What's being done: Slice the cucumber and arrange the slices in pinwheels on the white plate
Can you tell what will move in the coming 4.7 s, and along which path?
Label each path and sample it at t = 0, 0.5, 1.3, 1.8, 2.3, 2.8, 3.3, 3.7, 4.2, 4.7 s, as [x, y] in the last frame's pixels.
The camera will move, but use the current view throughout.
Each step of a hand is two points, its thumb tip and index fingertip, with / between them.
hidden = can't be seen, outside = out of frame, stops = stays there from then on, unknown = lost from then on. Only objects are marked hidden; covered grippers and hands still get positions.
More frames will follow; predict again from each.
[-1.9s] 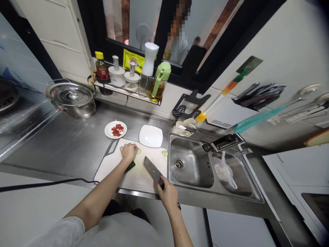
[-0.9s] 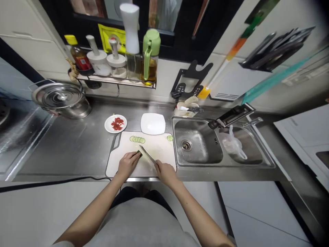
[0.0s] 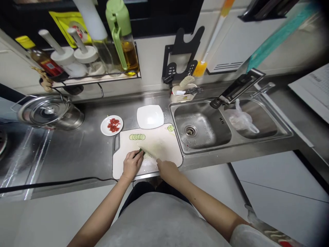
kitchen knife: [153, 156] [152, 157] [152, 155] [151, 154] [151, 155] [153, 156] [164, 157] [166, 158] [169, 157] [172, 156]
round cucumber slice: hidden hidden hidden hidden hidden hidden hidden [151, 151] [153, 150] [147, 139]
left hand: [141, 156]/[143, 151] [141, 156]/[143, 153] [142, 155]/[144, 152] [142, 155]/[144, 152] [142, 156]/[145, 152] [142, 154]/[142, 149] [152, 150]/[152, 149] [154, 153]/[155, 151] [151, 146]/[153, 145] [144, 136]/[145, 135]
right hand: [160, 165]/[159, 164] [160, 168]/[158, 164] [161, 167]/[157, 163] [159, 164]/[155, 163] [161, 164]/[157, 163] [162, 162]/[160, 161] [172, 164]/[166, 153] [174, 165]/[170, 154] [178, 163]/[174, 154] [182, 164]/[180, 156]

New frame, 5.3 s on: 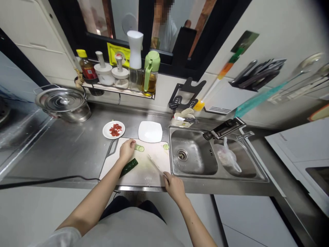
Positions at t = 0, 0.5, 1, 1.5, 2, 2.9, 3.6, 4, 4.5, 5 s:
kitchen knife: [158, 168] [147, 166] [144, 168] [145, 170] [143, 167] [143, 167] [142, 166] [150, 167] [156, 174] [159, 174]
round cucumber slice: hidden hidden hidden hidden hidden hidden hidden [142, 159] [145, 163] [144, 151]
left hand: [135, 143]/[136, 143] [132, 162]/[134, 160] [133, 164]/[136, 161] [133, 164]/[136, 161] [133, 163]/[136, 161] [133, 164]/[136, 161] [133, 163]/[136, 161] [134, 158]/[134, 157] [144, 161]/[144, 160] [141, 150]/[143, 148]
right hand: [165, 177]/[164, 174] [153, 174]/[153, 176] [150, 176]/[149, 176] [150, 178]/[150, 179] [149, 176]/[148, 177] [148, 176]/[147, 176] [146, 173]/[146, 174] [155, 177]/[156, 170] [162, 181]/[162, 173] [167, 186]/[167, 178]

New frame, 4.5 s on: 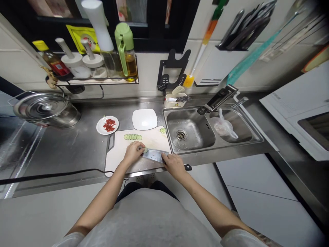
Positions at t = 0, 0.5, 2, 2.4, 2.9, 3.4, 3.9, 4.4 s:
kitchen knife: [157, 156] [161, 157] [145, 154] [144, 155] stops
round cucumber slice: [145, 150] [143, 139] stops
left hand: [143, 148]/[144, 147] [139, 138]/[141, 136] [135, 154]/[136, 151] stops
right hand: [164, 162]/[163, 154] [169, 165]/[168, 158] [151, 160]/[151, 161] [150, 161]/[150, 162] stops

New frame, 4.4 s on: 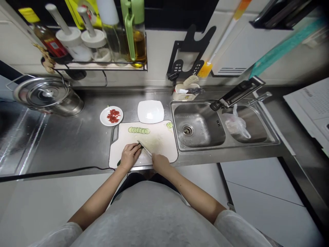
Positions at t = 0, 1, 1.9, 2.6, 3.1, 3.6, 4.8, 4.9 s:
kitchen knife: [148, 151] [159, 152] [169, 153] [165, 143] [164, 146] [165, 146] [161, 150] [158, 151]
dark green cucumber: [132, 152] hidden hidden [131, 150] [113, 136] [112, 138] stops
round cucumber slice: hidden [148, 144] [150, 132] [148, 132] [148, 132] [148, 132] [143, 143] [142, 143]
left hand: [140, 149]/[141, 146] [147, 143]/[146, 139] [147, 128]/[149, 129] [131, 152]/[131, 144] [115, 137]/[112, 131] [120, 136]/[115, 130] [140, 141]/[142, 140] [138, 142]/[140, 140]
right hand: [155, 159]/[153, 159] [167, 159]/[165, 149] [177, 163]/[175, 154] [172, 153]/[172, 149] [169, 155]/[170, 151] [170, 154]/[171, 151] [168, 156]/[168, 156] [166, 157]/[165, 156]

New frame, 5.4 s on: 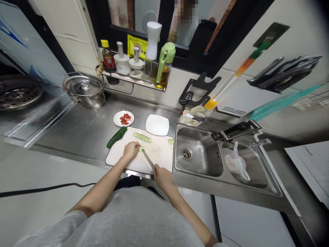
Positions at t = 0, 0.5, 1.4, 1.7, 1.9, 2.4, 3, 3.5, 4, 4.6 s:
kitchen knife: [150, 161] [147, 161] [148, 161] [152, 166] [154, 167] [159, 166] [160, 167] [158, 165] [154, 163] [150, 162]
round cucumber slice: [150, 141] [150, 141] [150, 141] [150, 141] [150, 141] [150, 141] [150, 141] [141, 149] stops
round cucumber slice: [141, 149] [141, 149] [141, 149] [142, 151] [135, 152] [129, 150] [123, 149] stops
left hand: [137, 147]/[140, 147] [138, 148]/[139, 147] [138, 147]/[139, 147] [138, 149]/[140, 149] [131, 151]/[132, 150] [128, 146]/[130, 143] [148, 140]/[149, 139] [139, 148]/[141, 146] stops
right hand: [156, 169]/[156, 170] [155, 171]/[152, 168] [155, 172]/[152, 168] [159, 176]/[157, 175] [160, 176]/[159, 175] [165, 175]/[164, 176] [165, 175]/[164, 176] [163, 174]/[163, 175] [161, 172]/[160, 173] [157, 170]/[156, 171]

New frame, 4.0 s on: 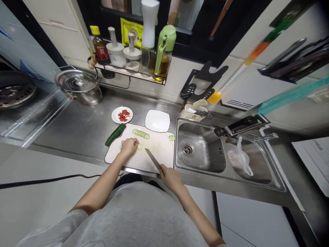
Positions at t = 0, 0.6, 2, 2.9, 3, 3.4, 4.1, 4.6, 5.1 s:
kitchen knife: [155, 161] [150, 159] [146, 155] [155, 161] [155, 160] [155, 160] [155, 160] [147, 160] [144, 160]
round cucumber slice: [147, 136] [147, 136] [147, 136] [147, 136] [147, 136] [147, 136] [145, 139] [139, 146] [139, 146]
round cucumber slice: [139, 147] [140, 147] [140, 148] [128, 147] [123, 147] hidden hidden hidden hidden
left hand: [136, 144]/[138, 144] [136, 146]/[139, 144] [135, 146]/[139, 144] [127, 146]/[128, 145] [122, 146]/[124, 146] [133, 141]/[135, 138] [142, 137]/[144, 137] [134, 145]/[137, 143] [134, 145]/[138, 144]
right hand: [161, 170]/[161, 170] [157, 168]/[156, 169] [155, 166]/[152, 164] [159, 169]/[159, 170] [160, 168]/[159, 170] [159, 168]/[158, 168] [157, 169]/[157, 170] [150, 170]/[151, 171] [148, 171]/[148, 171]

